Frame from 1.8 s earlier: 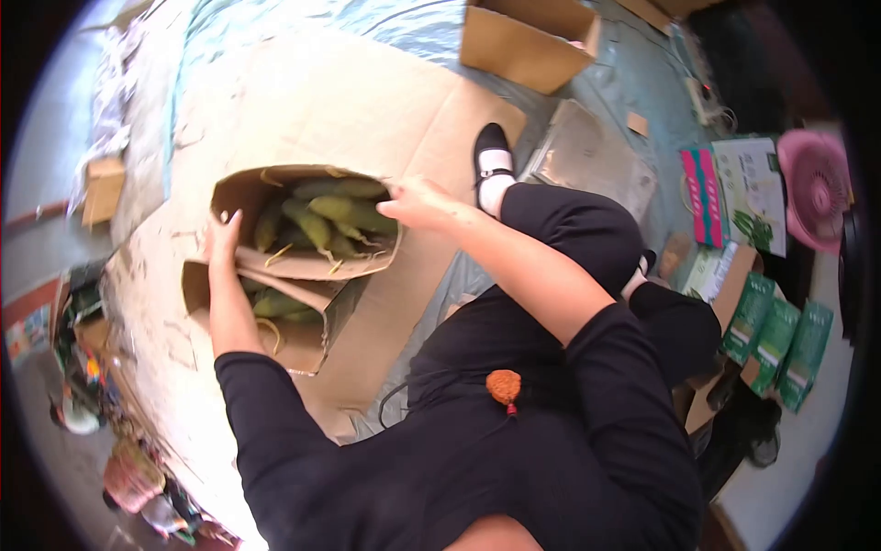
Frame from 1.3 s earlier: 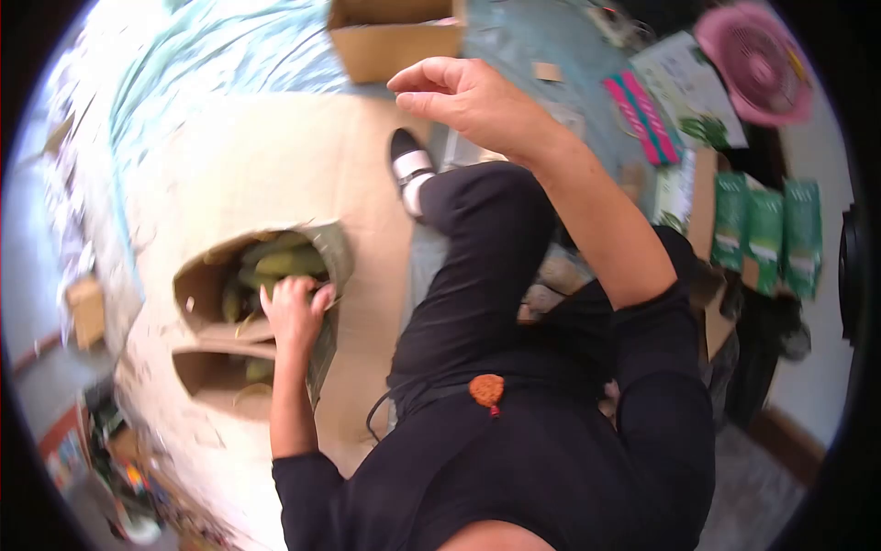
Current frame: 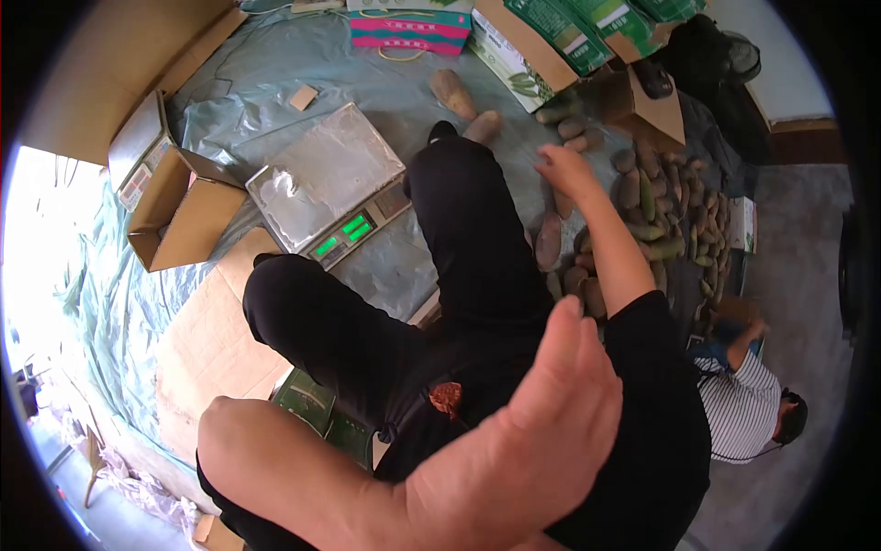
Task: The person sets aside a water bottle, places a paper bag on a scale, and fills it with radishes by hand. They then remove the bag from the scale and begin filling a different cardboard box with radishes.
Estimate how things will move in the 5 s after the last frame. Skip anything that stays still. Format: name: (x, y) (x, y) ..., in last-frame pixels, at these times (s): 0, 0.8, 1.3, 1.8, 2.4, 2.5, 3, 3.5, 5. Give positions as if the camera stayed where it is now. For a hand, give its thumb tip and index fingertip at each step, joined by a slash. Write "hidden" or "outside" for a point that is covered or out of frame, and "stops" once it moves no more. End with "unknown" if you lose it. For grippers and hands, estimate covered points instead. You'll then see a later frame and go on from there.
green and white printed gift box with yellow cord handles: (670, 10) (670, 10) (670, 10) outside outside outside (301, 57) (301, 131) (345, 130)
left hand: (559, 429)/(599, 381) (700, 366)/(715, 344) (384, 201)/(389, 170) (331, 221)/(325, 196) (326, 226)/(322, 203) (323, 228)/(319, 205) (308, 241)/(304, 219) (303, 245)/(298, 224) (312, 229)/(313, 207)
right hand: (538, 167)/(542, 157) (542, 233)/(542, 232) (680, 77)/(669, 74) outside outside outside (440, 61)/(434, 53) (402, 123)/(396, 118) (601, 279)/(600, 278)

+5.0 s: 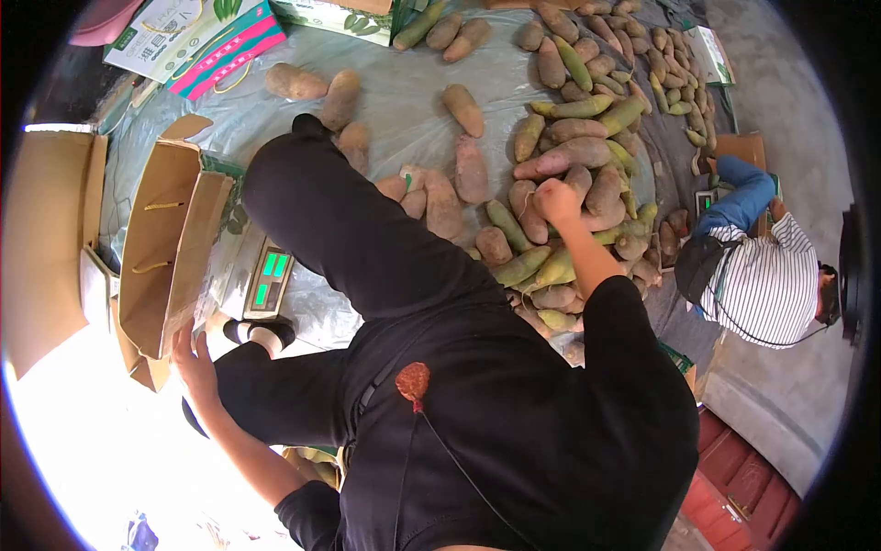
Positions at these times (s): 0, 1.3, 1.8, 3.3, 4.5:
green and white printed gift box with yellow cord handles: (172, 241) (170, 250) (172, 259) (176, 267) (182, 259)
left hand: (198, 336)/(190, 319) (180, 324)/(155, 298) (189, 312)/(183, 304) (197, 316)/(186, 305) (197, 312)/(187, 305)
right hand: (540, 194)/(540, 192) (548, 276)/(538, 268) (536, 212)/(539, 191) (178, 214)/(169, 197) (516, 206)/(515, 206)

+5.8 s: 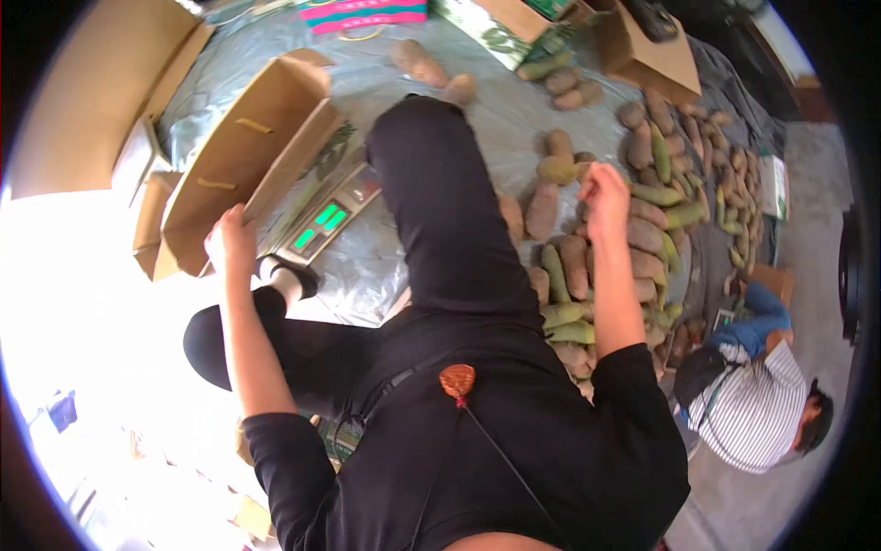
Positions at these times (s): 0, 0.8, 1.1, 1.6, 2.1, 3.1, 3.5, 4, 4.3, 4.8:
green and white printed gift box with yellow cord handles: (253, 163) (241, 188) (256, 166) (258, 165) (260, 163) (249, 169) (244, 173) (239, 177) (240, 172) (258, 168)
green radish with thin root: (557, 169) (207, 200) hidden hidden hidden hidden hidden hidden hidden hidden
long green radish: (562, 314) (562, 314) (562, 314) (562, 314) (555, 314) (545, 295) (527, 230) (308, 49) (251, 167) hidden
right hand: (593, 165)/(588, 174) (204, 121)/(211, 120) (470, 75)/(467, 81) (587, 293)/(590, 297) (573, 304)/(581, 308) (554, 280)/(560, 273) (563, 214)/(571, 196) (353, 15)/outside (260, 86)/(267, 65) (583, 206)/(582, 207)

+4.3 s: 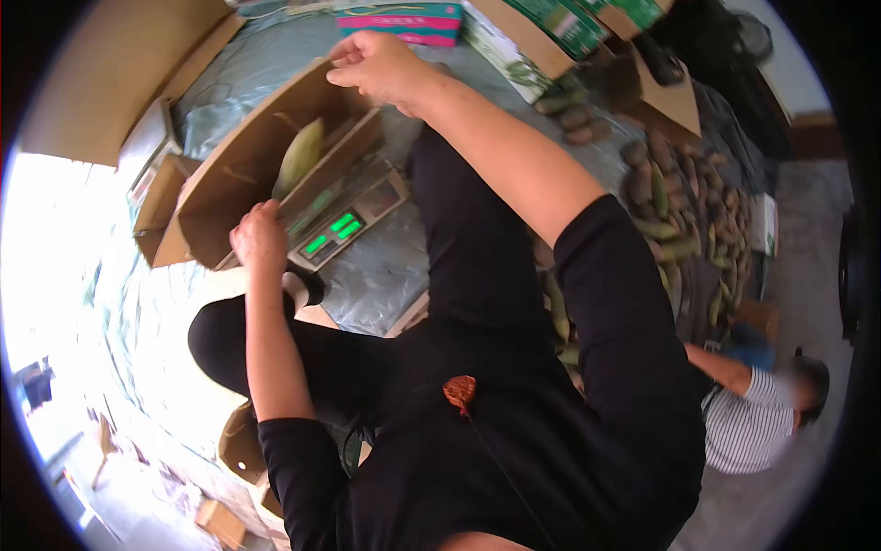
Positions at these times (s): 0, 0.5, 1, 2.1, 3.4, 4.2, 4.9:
green radish with long root: (556, 306) (556, 306) (556, 306) (555, 300) (566, 125) (301, 155) (301, 155)
left hand: (276, 220)/(276, 212) (276, 218)/(271, 200) (274, 216)/(267, 199) (267, 219)/(259, 204) (277, 221)/(275, 209) (274, 217)/(270, 199) (270, 218)/(265, 201)
right hand: (331, 74)/(337, 57) (592, 235)/(591, 236) (568, 332)/(571, 329) (550, 333)/(556, 333) (608, 163)/(580, 170) (519, 135)/(493, 126) (587, 336)/(591, 341)

